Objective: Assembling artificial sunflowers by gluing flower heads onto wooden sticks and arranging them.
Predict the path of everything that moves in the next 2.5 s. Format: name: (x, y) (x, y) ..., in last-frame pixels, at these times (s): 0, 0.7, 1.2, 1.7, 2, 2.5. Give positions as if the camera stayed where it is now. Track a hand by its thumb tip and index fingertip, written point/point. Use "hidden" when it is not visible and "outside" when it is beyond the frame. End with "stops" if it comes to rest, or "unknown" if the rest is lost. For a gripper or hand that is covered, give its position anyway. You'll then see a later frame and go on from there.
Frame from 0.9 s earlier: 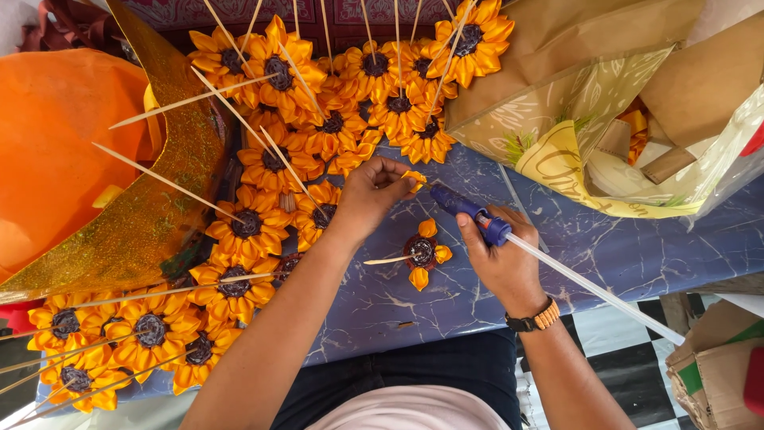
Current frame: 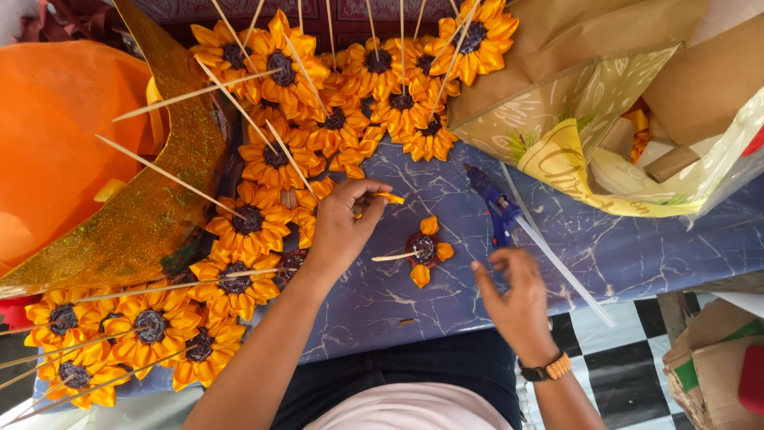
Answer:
orange ribbon petal: (389, 197) (415, 213) (421, 221) stops
partly assembled sunflower on a wooden stick: (421, 248) (442, 228) (441, 226) stops
left hand: (381, 200)/(392, 187) (407, 218)/(408, 205) (427, 227)/(416, 214) (428, 228)/(413, 219) stops
right hand: (472, 265)/(493, 259) (446, 236)/(444, 229) (445, 234)/(444, 225) (441, 235)/(439, 228) stops

